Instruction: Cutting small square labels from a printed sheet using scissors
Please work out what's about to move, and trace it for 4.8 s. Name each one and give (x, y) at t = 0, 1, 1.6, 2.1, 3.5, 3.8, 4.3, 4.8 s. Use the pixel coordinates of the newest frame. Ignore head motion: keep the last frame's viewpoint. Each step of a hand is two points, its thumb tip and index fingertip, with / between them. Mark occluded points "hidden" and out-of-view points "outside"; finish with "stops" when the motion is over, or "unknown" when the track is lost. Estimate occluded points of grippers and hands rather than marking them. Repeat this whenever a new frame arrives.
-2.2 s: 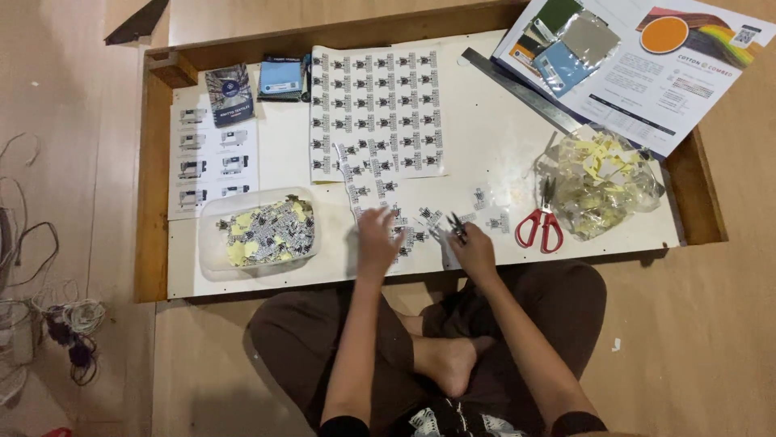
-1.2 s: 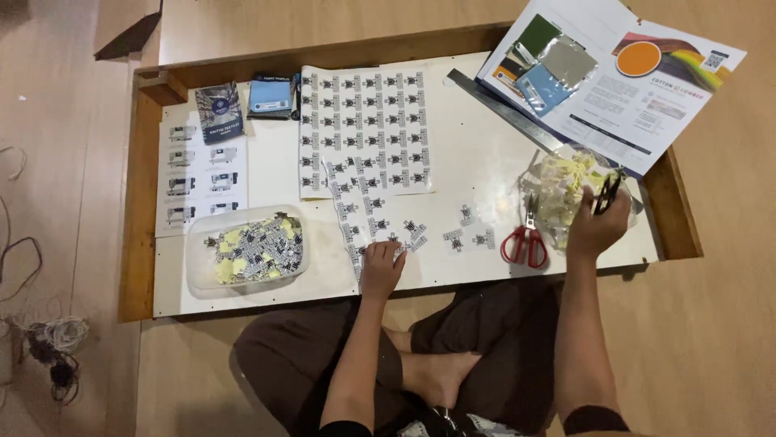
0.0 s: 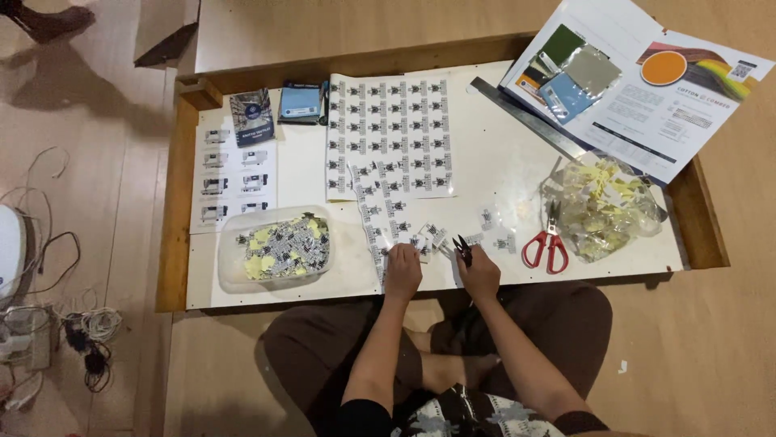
black thread snips: (464, 250) (467, 246) (478, 248) (487, 247) (489, 256) (474, 269) (469, 280) (481, 270)
small square printed label: (422, 246) (440, 251) (442, 252) (446, 253) (447, 268) (447, 255) (453, 258) (452, 285)
left hand: (418, 251)/(412, 252) (451, 265)/(444, 261) (427, 243)/(425, 245) (428, 247)/(424, 249) (451, 274)/(449, 256) (442, 262)/(440, 249) (447, 269)/(446, 252) (441, 287)/(461, 272)
right hand: (457, 250)/(467, 258) (448, 251)/(455, 249) (455, 257)/(466, 256) (463, 250)/(477, 254) (470, 261)/(474, 258) (480, 264)/(461, 275) (473, 273)/(460, 294) (462, 274)/(464, 267)

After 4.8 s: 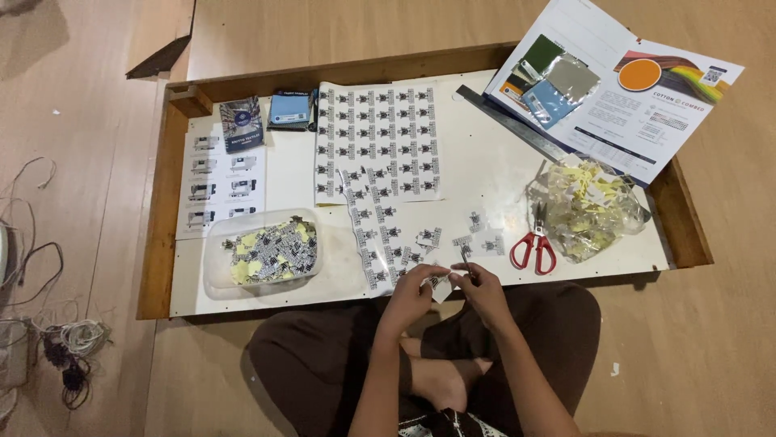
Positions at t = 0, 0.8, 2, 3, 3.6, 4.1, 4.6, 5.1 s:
black thread snips: (469, 269) (461, 270) (449, 279) (448, 277) stops
small square printed label: (440, 285) (424, 261) stops
left hand: (428, 286)/(449, 270) (433, 267)/(430, 248) (434, 267)/(422, 242) (437, 269)/(425, 251) (435, 268)/(424, 251) (439, 265)/(429, 246) stops
right hand: (450, 274)/(452, 268) (445, 275)/(447, 281) (448, 278)/(442, 294) (453, 281)/(450, 302) (453, 280)/(448, 301) (454, 281)/(450, 297) stops

